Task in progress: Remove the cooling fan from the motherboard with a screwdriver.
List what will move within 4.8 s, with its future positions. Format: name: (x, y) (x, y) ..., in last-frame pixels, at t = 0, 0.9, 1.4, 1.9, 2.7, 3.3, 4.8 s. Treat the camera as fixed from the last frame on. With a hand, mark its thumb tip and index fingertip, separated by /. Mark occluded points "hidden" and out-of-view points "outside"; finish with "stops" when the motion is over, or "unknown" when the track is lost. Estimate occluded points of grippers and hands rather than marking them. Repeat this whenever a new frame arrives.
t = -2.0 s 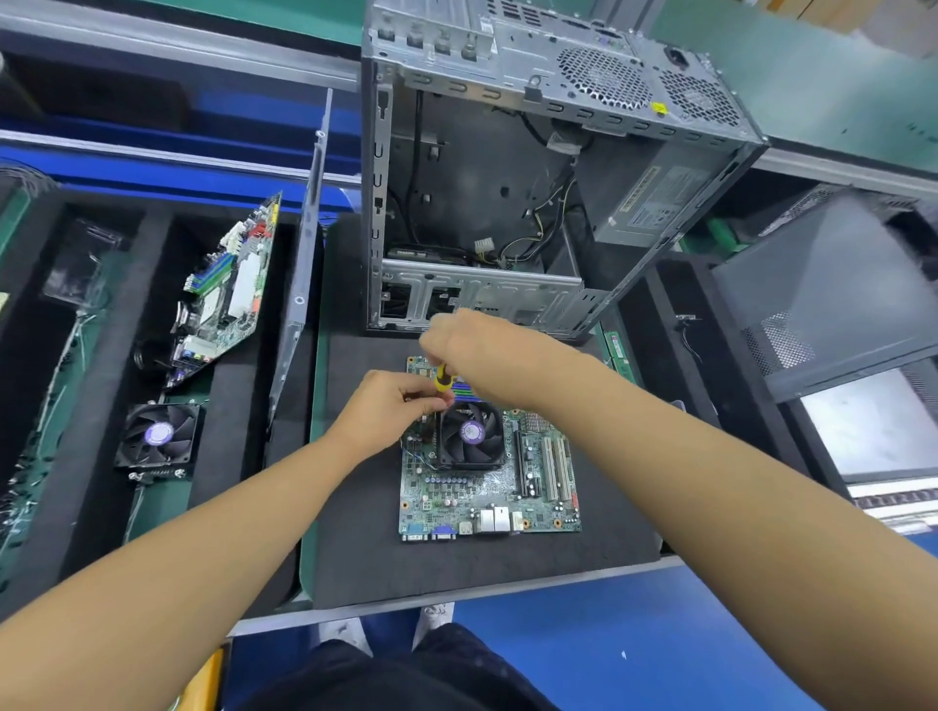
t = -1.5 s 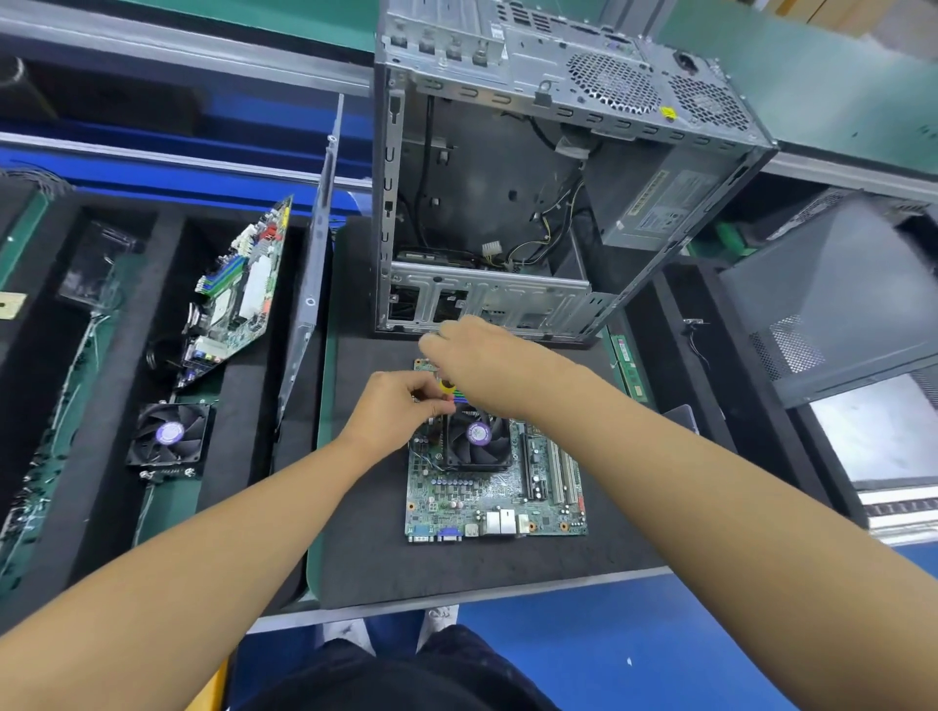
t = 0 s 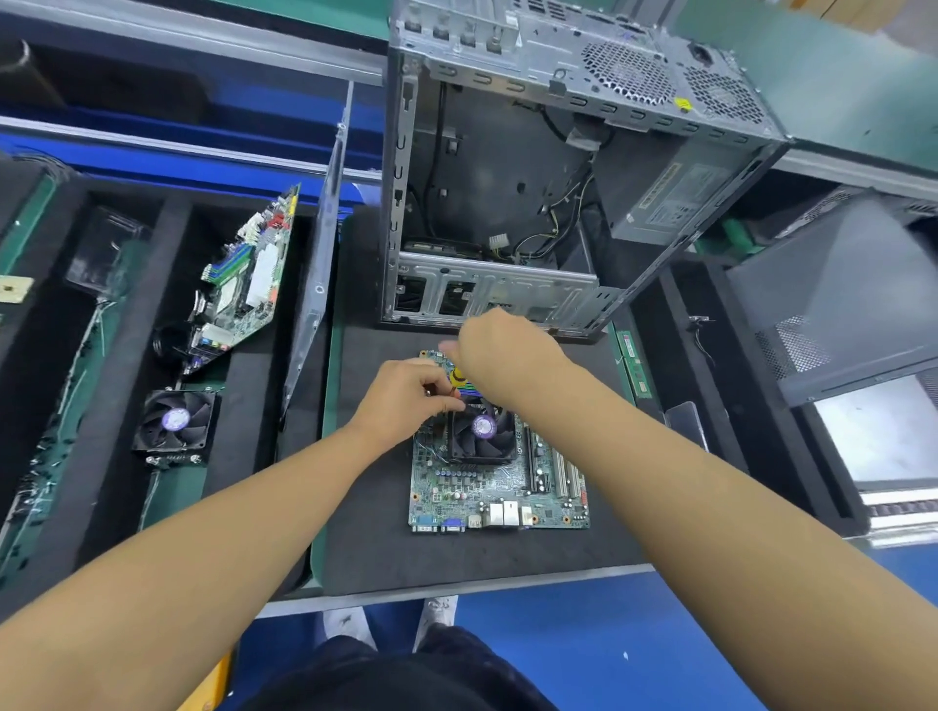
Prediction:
yellow-handled screwdriver: (459, 377) (469, 410) (499, 397) (478, 404) (468, 407) (461, 407) (459, 424)
left hand: (461, 408)/(447, 407) (452, 447)/(459, 442) (480, 475)/(465, 377) (458, 459)/(451, 433) (441, 451)/(446, 449) (442, 456)/(447, 450) (454, 440)/(460, 444)
right hand: (457, 347)/(471, 345) (471, 394)/(484, 388) (500, 357)/(517, 360) (473, 378)/(492, 378) (463, 388)/(481, 384) (450, 421)/(461, 404) (477, 422)/(460, 417)

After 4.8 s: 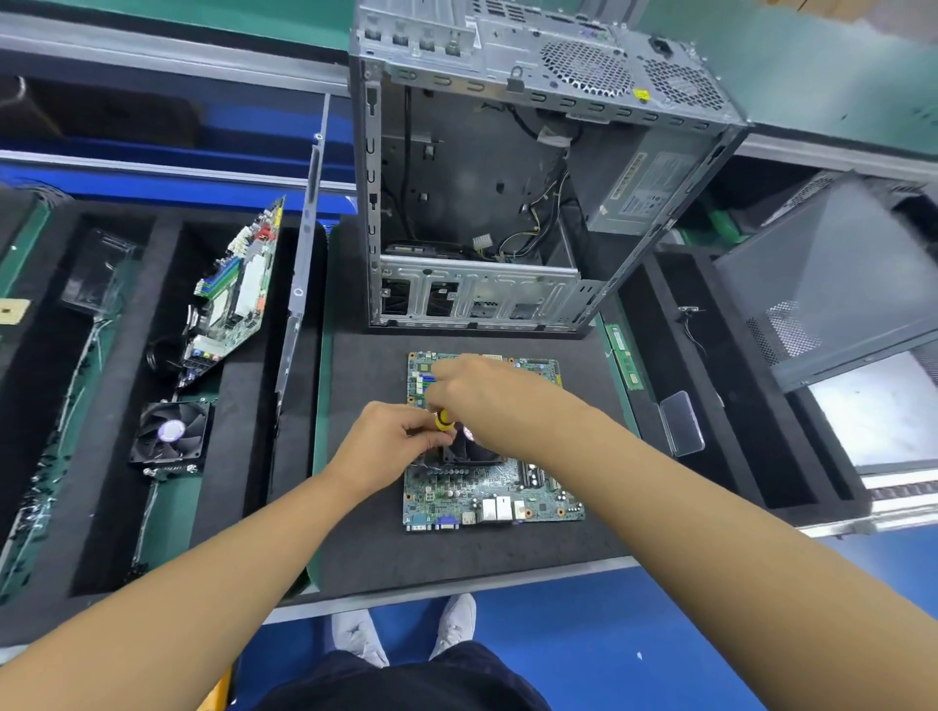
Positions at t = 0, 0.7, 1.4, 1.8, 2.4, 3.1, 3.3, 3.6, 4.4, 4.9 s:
yellow-handled screwdriver: (444, 419) (452, 401) (445, 409) (440, 414) (443, 425) (434, 426) (435, 425) hidden hidden hidden
right hand: (460, 416)/(444, 412) (429, 424)/(449, 391) (438, 393)/(466, 379) (469, 411)/(445, 399) (450, 394)/(456, 382) (441, 405)/(451, 398) (457, 418)/(445, 400) (427, 410)/(453, 401) (451, 418)/(435, 407) (437, 419)/(427, 408)

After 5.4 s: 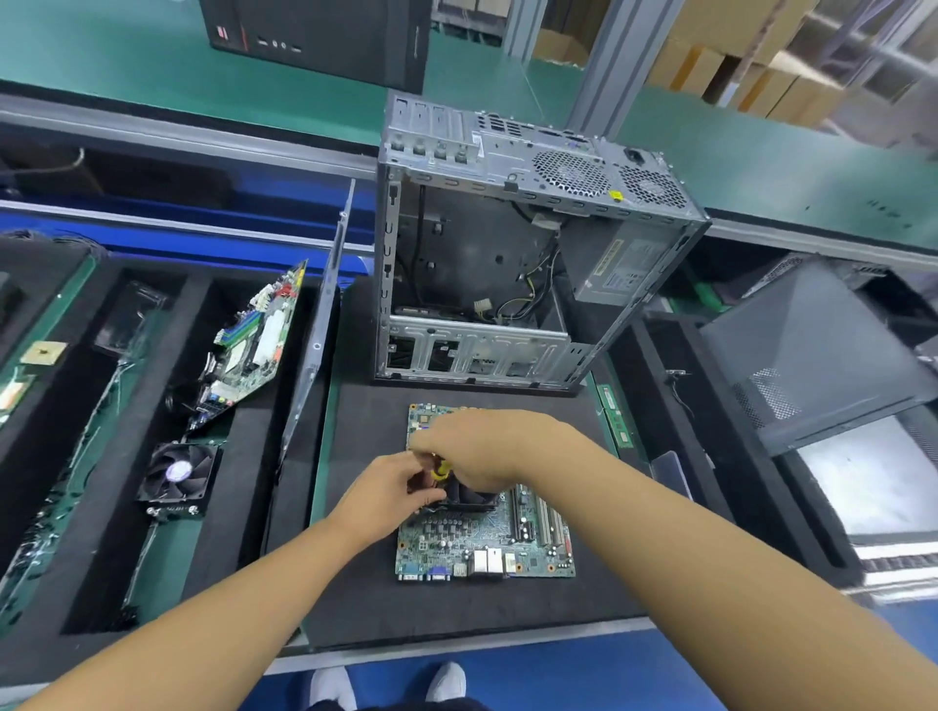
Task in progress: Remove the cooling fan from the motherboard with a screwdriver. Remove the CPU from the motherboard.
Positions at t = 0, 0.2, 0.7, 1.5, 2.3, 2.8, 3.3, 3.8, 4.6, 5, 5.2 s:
yellow-handled screwdriver: (441, 469) (465, 445) (603, 422) hidden hidden (584, 463) stops
black cooling fan with heatsink: (467, 493) (467, 493) (538, 464) (566, 430) (624, 405) (760, 435) (814, 430) (777, 433) (753, 481) (749, 511) (740, 509)
left hand: (443, 495)/(427, 493) (450, 491)/(434, 483) (498, 531)/(493, 432) (494, 481)/(503, 405) (577, 410)/(522, 417) (656, 424)/(665, 437) (674, 442)/(679, 433) (670, 483)/(668, 487) (664, 488)/(666, 493) (657, 493)/(662, 498) (658, 492)/(662, 498)
right hand: (459, 461)/(437, 467) (469, 435)/(473, 428) (615, 427)/(629, 429) (557, 441)/(565, 434) (578, 413)/(593, 414) (650, 437)/(688, 437) (745, 438)/(788, 429) (736, 454)/(767, 433) (721, 497)/(727, 472) (752, 537)/(726, 479) (750, 532)/(727, 479)

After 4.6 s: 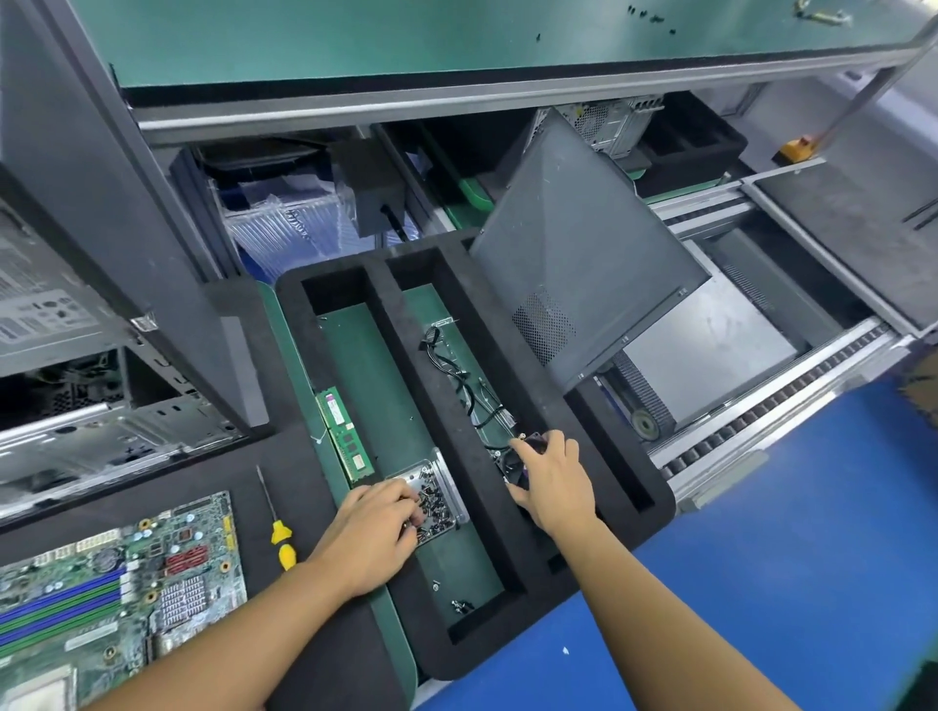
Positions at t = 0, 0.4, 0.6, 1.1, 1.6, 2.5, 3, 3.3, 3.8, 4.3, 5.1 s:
black cooling fan with heatsink: (526, 460) (535, 492) (527, 491) (516, 467) (525, 461) stops
square CPU chip: (40, 695) (40, 695) (40, 695) (40, 695) (40, 695) (40, 695) (40, 695) (44, 708) (38, 710) outside (217, 555)
left hand: (417, 518)/(427, 517) (409, 528)/(424, 525) (410, 528)/(424, 525) (388, 519)/(406, 508) (184, 574)/(219, 562) outside/(36, 678) outside/(31, 691) outside/(34, 680) outside/(26, 680) outside (192, 544)/(235, 558)
right hand: (508, 479)/(514, 441) (552, 512)/(516, 447) (551, 505)/(515, 449) (530, 469)/(502, 427) (212, 528)/(214, 536) outside/(63, 662) outside/(105, 692) (37, 653)/(67, 673) (42, 655)/(57, 667) (13, 638)/outside (188, 601)/(189, 529)

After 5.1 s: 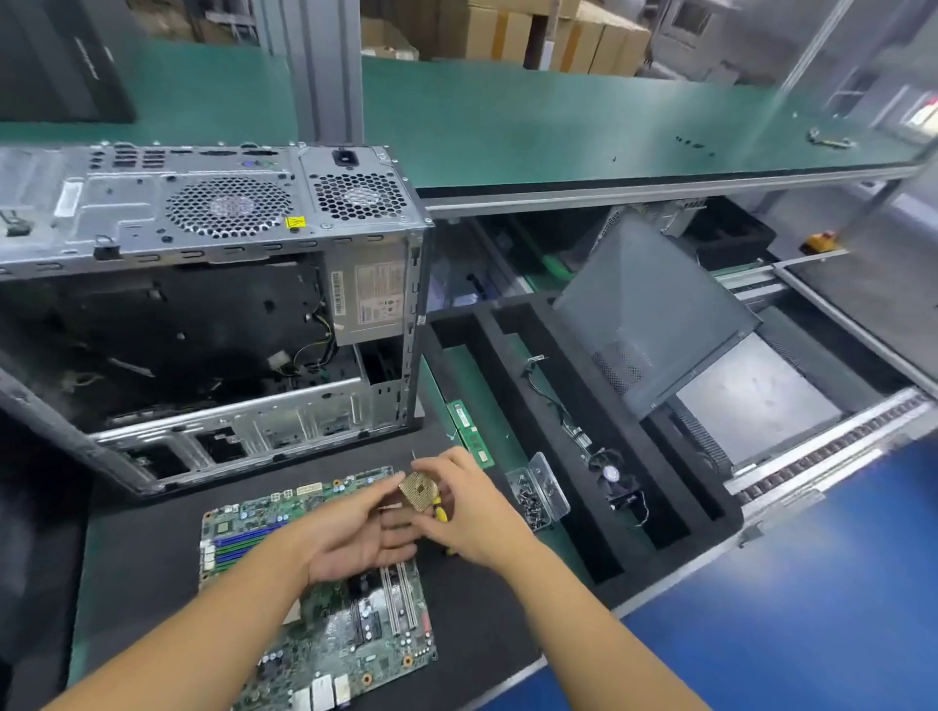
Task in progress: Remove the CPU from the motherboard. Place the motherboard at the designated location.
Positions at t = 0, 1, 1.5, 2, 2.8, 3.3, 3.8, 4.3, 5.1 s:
square CPU chip: (419, 491) (446, 385) stops
left hand: (409, 477)/(426, 498) (388, 420)/(403, 439) (331, 440)/(342, 456) (215, 534)/(177, 557) (230, 579)/(191, 577) (226, 577)/(187, 578) (228, 576)/(197, 582) (190, 597)/(207, 580) (191, 594)/(195, 576)
right hand: (412, 513)/(410, 465) (446, 384)/(454, 379) (434, 392)/(437, 393) (398, 508)/(409, 519) (273, 566)/(279, 610) (312, 633)/(303, 658) (359, 545)/(364, 564) (404, 546)/(409, 544) (397, 539)/(404, 537)

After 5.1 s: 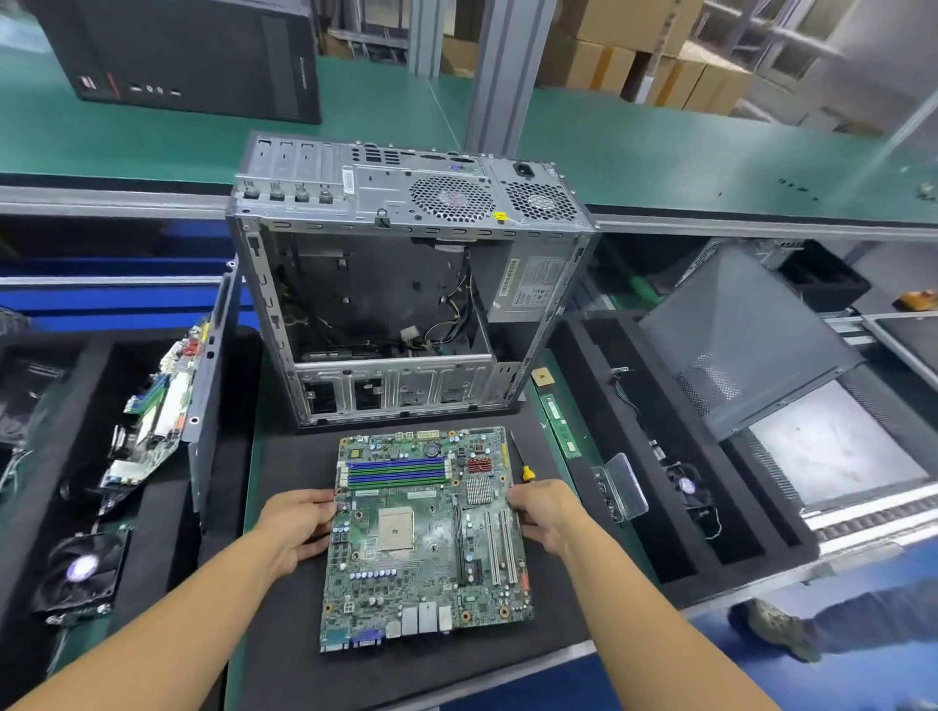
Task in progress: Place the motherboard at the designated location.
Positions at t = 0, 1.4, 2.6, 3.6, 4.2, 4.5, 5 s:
green motherboard: (427, 534) (737, 327) (683, 326) (677, 338) (679, 332) (673, 339) (667, 347)
left hand: (333, 510)/(337, 497) (610, 393)/(608, 386) (628, 372)/(608, 356) (621, 351)/(622, 349) (636, 305)/(637, 307) (621, 298)/(620, 305) (620, 327)/(630, 322)
right hand: (506, 497)/(510, 497) (775, 289)/(772, 278) (697, 298)/(686, 289) (690, 308)/(680, 302) (684, 302)/(676, 292) (688, 313)/(677, 302) (687, 318)/(685, 325)

